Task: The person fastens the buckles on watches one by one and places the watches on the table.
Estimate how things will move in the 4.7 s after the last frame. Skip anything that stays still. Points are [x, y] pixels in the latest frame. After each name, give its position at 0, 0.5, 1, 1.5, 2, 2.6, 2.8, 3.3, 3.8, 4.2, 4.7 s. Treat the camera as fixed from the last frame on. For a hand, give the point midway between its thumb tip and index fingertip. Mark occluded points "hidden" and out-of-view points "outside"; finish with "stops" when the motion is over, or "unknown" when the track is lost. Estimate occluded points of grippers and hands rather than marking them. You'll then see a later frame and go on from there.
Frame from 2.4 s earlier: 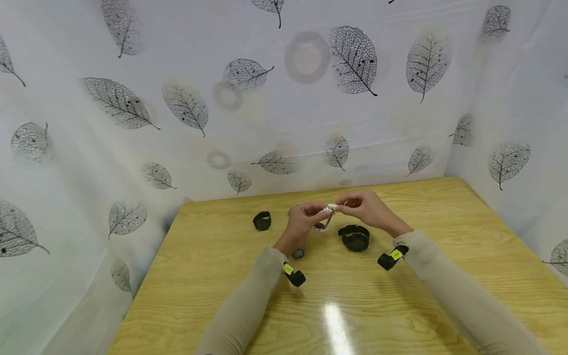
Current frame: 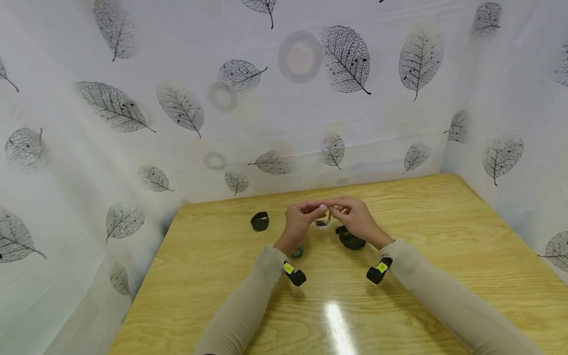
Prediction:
white wristwatch: [323, 217] [324, 218] [325, 218] [327, 212] [327, 214] [324, 209] [325, 209] [333, 202] [338, 204] stops
right hand: [325, 205] [324, 205] [324, 204] [329, 199] [328, 200] [329, 205] [330, 204] [338, 196] [343, 198] stops

